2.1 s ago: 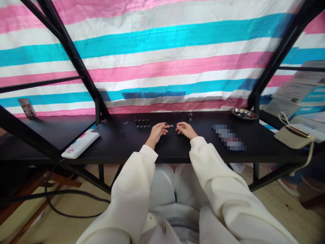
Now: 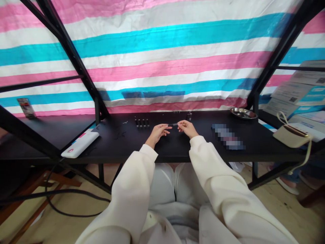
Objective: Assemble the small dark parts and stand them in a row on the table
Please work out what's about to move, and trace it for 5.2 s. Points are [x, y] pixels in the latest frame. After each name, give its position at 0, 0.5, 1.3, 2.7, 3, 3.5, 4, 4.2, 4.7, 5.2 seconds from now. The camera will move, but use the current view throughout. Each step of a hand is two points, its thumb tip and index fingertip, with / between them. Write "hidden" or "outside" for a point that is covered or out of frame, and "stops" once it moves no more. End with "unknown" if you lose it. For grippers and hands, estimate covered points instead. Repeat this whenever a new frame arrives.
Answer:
small dark cylindrical part: [175, 125] [172, 127] [172, 130] hidden [190, 118] stops
small dark cylindrical part: [148, 122] [148, 122] [148, 122] [148, 122] [148, 122] [148, 122] [150, 123] [151, 123] [153, 124] [168, 125]
left hand: [168, 126]/[168, 125] [168, 126]/[168, 127] [172, 128]/[171, 129] [166, 125]/[166, 126] [166, 125]/[166, 127] [161, 125]/[158, 121] [155, 124]/[143, 119] [156, 124]/[143, 119] [155, 120]/[152, 120] [166, 124]/[167, 123]
right hand: [177, 124]/[178, 124] [176, 129]/[175, 128] [173, 132]/[171, 132] unknown

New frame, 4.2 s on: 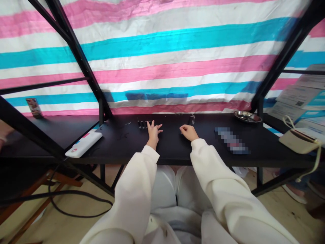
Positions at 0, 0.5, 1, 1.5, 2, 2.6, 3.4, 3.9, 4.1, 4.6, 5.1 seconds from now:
small dark cylindrical part: [154, 125] [156, 126] [171, 127] [173, 127] [174, 127] [176, 126] [175, 132] [191, 121] stops
left hand: [158, 126]/[146, 120] [158, 122]/[155, 122] [169, 126]/[170, 125] [170, 128]/[171, 126] [170, 128]/[171, 126] [167, 126]/[167, 125] [174, 130]/[175, 130] [167, 126]/[168, 127] stops
right hand: [181, 129]/[180, 131] [181, 128]/[180, 131] [178, 126]/[178, 126] [179, 127]/[179, 127] [177, 129]/[177, 127] [178, 128]/[179, 128] [174, 135]/[176, 136] [189, 124]/[189, 125] [188, 124]/[189, 124] [189, 125]/[190, 125] [191, 125]/[193, 126]

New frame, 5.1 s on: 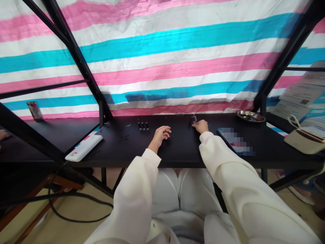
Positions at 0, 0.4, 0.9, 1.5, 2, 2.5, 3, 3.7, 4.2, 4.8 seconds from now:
small dark cylindrical part: [147, 125] [147, 125] [147, 125] [147, 126] [160, 125] [173, 127] [174, 128] [176, 129] [178, 127] [178, 124]
left hand: [168, 127]/[170, 128] [160, 126]/[157, 123] [157, 126]/[143, 124] [155, 124]/[146, 121] [156, 122]/[156, 123] [171, 128]/[171, 126] [172, 128]/[172, 127] [172, 129]/[171, 128] [171, 128]/[170, 127] [170, 128]/[168, 128]
right hand: [193, 126]/[195, 127] [194, 120]/[197, 120] [183, 126]/[184, 125] [182, 128]/[182, 128] [182, 127]/[182, 127] [179, 126]/[180, 126] [179, 127]/[180, 128] [179, 127]/[180, 127] [181, 125]/[182, 126] [180, 128]/[180, 128]

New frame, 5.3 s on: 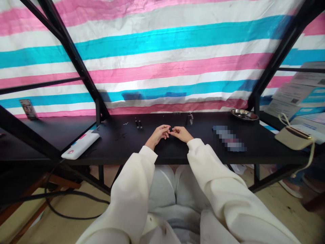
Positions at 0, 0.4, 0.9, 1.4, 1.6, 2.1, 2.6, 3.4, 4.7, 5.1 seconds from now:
small dark cylindrical part: [171, 130] [188, 121] [188, 121] [191, 122] [191, 122] hidden hidden hidden [192, 123] [192, 123]
small dark cylindrical part: [141, 124] [141, 124] [141, 124] [141, 124] [141, 124] [141, 124] [140, 125] [145, 125] [172, 126] [170, 128]
left hand: [170, 128]/[170, 127] [165, 125]/[164, 126] [165, 126]/[165, 127] [165, 126]/[165, 127] [164, 126]/[164, 126] [151, 126]/[136, 124] [151, 124]/[135, 122] [149, 123]/[144, 121] [165, 125]/[165, 124] [169, 128]/[171, 129]
right hand: [171, 132]/[172, 132] [187, 124]/[187, 124] [187, 124]/[187, 125] [191, 126]/[191, 126] [189, 126]/[192, 126] [189, 121]/[189, 121] [187, 122]/[188, 123] [187, 122]/[188, 123] [175, 127]/[176, 128] [173, 129]/[174, 130]

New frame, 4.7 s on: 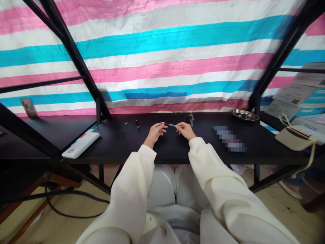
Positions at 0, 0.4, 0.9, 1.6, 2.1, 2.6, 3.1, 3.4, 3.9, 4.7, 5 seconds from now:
small dark cylindrical part: [172, 125] [171, 128] [171, 129] [178, 126] [189, 122] [191, 123] [192, 124] [192, 124] hidden hidden hidden
small dark cylindrical part: [138, 124] [138, 124] [138, 124] [138, 124] [138, 124] [138, 124] [138, 124] [138, 124] [138, 124] [143, 124] [165, 124]
left hand: [165, 124]/[165, 124] [169, 128]/[171, 129] [170, 128]/[170, 129] [172, 130]/[171, 130] [171, 130]/[171, 131] [171, 130]/[171, 131] [171, 130]/[170, 131] [171, 130]/[170, 131] [146, 125]/[134, 124] [144, 120]/[144, 119] [162, 125]/[164, 122]
right hand: [175, 126]/[177, 128] [173, 129]/[174, 129] [172, 132]/[172, 132] [176, 129]/[178, 131] [187, 125]/[187, 126] [188, 126]/[188, 126] [190, 127]/[192, 127] [189, 127]/[192, 128] [188, 121]/[189, 122] [187, 122]/[188, 123] [181, 124]/[182, 123]

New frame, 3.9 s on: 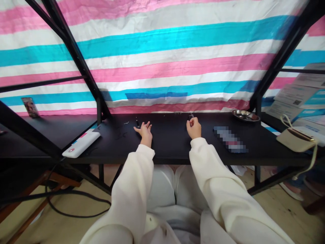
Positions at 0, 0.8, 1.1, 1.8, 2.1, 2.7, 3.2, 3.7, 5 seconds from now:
small dark cylindrical part: [138, 123] [143, 124] [165, 124] [172, 128] [172, 128] [175, 126] [172, 129] [171, 130] [190, 124]
left hand: [147, 125]/[134, 124] [144, 120]/[144, 119] [163, 125]/[165, 122] [168, 130]/[171, 128] [167, 129]/[169, 127] [166, 127]/[168, 125] [165, 126]/[166, 125] [169, 131]/[169, 130] [168, 129]/[167, 130]
right hand: [188, 122]/[190, 123] [187, 122]/[188, 123] [181, 124]/[183, 124] [175, 129]/[176, 129] [176, 128]/[177, 128] [177, 126]/[178, 126] [174, 132]/[174, 131] [172, 133]/[172, 132] [187, 128]/[187, 128]

